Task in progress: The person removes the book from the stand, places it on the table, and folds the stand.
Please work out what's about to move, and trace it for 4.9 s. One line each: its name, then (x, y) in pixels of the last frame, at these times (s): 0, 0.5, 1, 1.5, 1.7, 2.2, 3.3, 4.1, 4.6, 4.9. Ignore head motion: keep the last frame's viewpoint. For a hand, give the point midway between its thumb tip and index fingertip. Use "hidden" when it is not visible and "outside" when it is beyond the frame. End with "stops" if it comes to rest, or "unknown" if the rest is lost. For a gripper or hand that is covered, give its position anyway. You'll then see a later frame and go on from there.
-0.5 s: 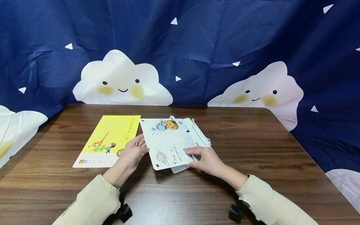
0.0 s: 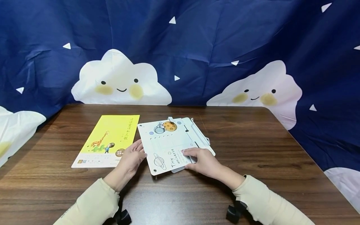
white folding book stand with space cartoons: (174, 144) (174, 145) (174, 146) (174, 146) (174, 145) (174, 146) (174, 145) (176, 140) (178, 138) (179, 137)
left hand: (149, 147) (149, 151) (149, 151) (149, 151) (149, 151) (149, 151) (150, 150) (151, 142) (153, 137) (154, 135)
right hand: (188, 159) (187, 160) (191, 151) (210, 136) (209, 140) (208, 142) (204, 147) (204, 149) unknown

